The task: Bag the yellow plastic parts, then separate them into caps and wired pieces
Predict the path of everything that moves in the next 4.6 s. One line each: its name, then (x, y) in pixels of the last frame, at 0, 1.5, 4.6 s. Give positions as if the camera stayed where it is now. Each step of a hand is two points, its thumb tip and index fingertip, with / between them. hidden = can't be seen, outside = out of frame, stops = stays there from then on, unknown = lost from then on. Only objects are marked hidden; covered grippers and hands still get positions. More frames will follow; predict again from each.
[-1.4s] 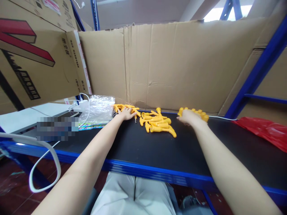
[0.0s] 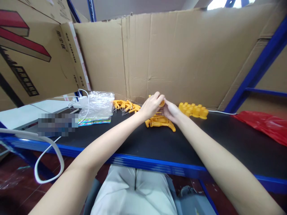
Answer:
yellow T-handle corkscrew: (152, 99) (144, 107) (134, 99)
yellow flared plastic cap: (162, 103) (157, 106) hidden
left hand: (160, 102)/(164, 100) (145, 108)/(146, 104) (135, 103)/(136, 100)
right hand: (162, 97)/(155, 104) (159, 108)/(157, 106) unknown

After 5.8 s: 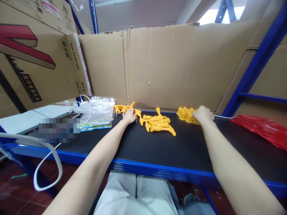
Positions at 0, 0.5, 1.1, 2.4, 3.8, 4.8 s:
yellow T-handle corkscrew: hidden hidden hidden (162, 111) (146, 108) (129, 106)
left hand: (136, 113)/(134, 109) (139, 110)/(136, 108) (156, 117)/(154, 119) (157, 116)/(156, 116) (147, 111)/(148, 105) (131, 111)/(133, 107)
right hand: (194, 113)/(197, 110) (164, 115)/(160, 114) (162, 114)/(159, 115) (164, 108)/(166, 106) (159, 113)/(157, 110) (207, 119)/(208, 116)

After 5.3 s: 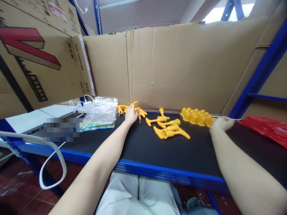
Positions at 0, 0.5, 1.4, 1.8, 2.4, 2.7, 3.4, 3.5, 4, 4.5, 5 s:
yellow T-handle corkscrew: (163, 118) (163, 118) (162, 116) (159, 108) (152, 115) (151, 111) (147, 109) (148, 110) (139, 106) (137, 107) (139, 109)
yellow flared plastic cap: (162, 112) (162, 112) (158, 110) (164, 97) (167, 106) (166, 105) (163, 108) (164, 106) (191, 114) (189, 117) hidden
left hand: (136, 111)/(137, 107) (140, 114)/(138, 109) (148, 119)/(142, 111) (149, 112)/(147, 106) (157, 117)/(158, 114) (155, 112)/(154, 110) (150, 111)/(149, 108) (152, 111)/(150, 109) (140, 108)/(139, 107) (138, 110)/(139, 108) (140, 114)/(142, 111)

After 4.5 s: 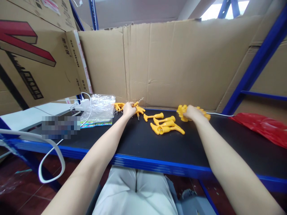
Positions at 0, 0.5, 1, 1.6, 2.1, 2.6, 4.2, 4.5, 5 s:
yellow T-handle corkscrew: (147, 118) (147, 118) (148, 117) (151, 114) (149, 111) (144, 111) (135, 102) (135, 105) (136, 106)
yellow flared plastic cap: (159, 116) hidden hidden hidden hidden (154, 111) hidden (191, 121) hidden
yellow T-handle corkscrew: (178, 129) (178, 129) (178, 129) (178, 129) (178, 129) (178, 129) (178, 129) (178, 129) (171, 124)
yellow flared plastic cap: (162, 130) (162, 130) (162, 130) (162, 130) (162, 130) (162, 130) (162, 130) (162, 130) (160, 123)
left hand: (136, 107)/(136, 106) (137, 111)/(140, 108) (139, 112)/(137, 110) (140, 116)/(142, 112) (151, 111)/(151, 104) (144, 114)/(145, 109) (138, 110)/(139, 103) (136, 113)/(138, 108) (136, 113)/(138, 111)
right hand: (183, 114)/(185, 110) (154, 116)/(151, 113) (153, 118)/(152, 117) (156, 115)/(152, 115) (156, 110)/(152, 107) (157, 113)/(154, 111) unknown

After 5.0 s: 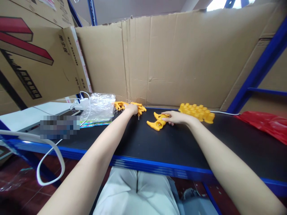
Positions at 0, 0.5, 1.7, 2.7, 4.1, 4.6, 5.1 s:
yellow T-handle corkscrew: (173, 123) hidden (148, 103) (147, 108) (143, 109) (141, 108) (139, 105)
yellow flared plastic cap: (161, 123) (159, 123) (155, 109) (159, 109) (189, 106) (196, 113) (203, 120)
left hand: (136, 112)/(139, 110) (145, 116)/(147, 112) (150, 112)/(154, 102) (149, 112)/(150, 105) (144, 112)/(142, 109) (142, 110)/(139, 109) (139, 109)/(137, 107)
right hand: (162, 120)/(161, 114) (159, 115)/(161, 117) (157, 111)/(153, 106) (162, 111)/(160, 109) (187, 108)/(190, 106) unknown

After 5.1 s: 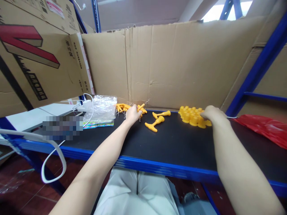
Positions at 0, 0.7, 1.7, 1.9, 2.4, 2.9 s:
yellow T-handle corkscrew: (152, 127) (152, 127) (158, 111) (157, 114) (151, 105) (148, 113)
yellow flared plastic cap: (160, 120) (159, 121) (170, 111) (168, 113) (164, 108) (159, 112)
left hand: (140, 111)/(138, 109) (139, 107)/(142, 105) (146, 114)/(146, 110) (148, 111)/(148, 111) (153, 109)/(154, 103) (151, 116)/(150, 116)
right hand: (203, 116)/(206, 113) (162, 123)/(156, 119) (173, 113)/(171, 111) (173, 114)/(169, 111) (166, 111)/(162, 109) (163, 111)/(158, 112)

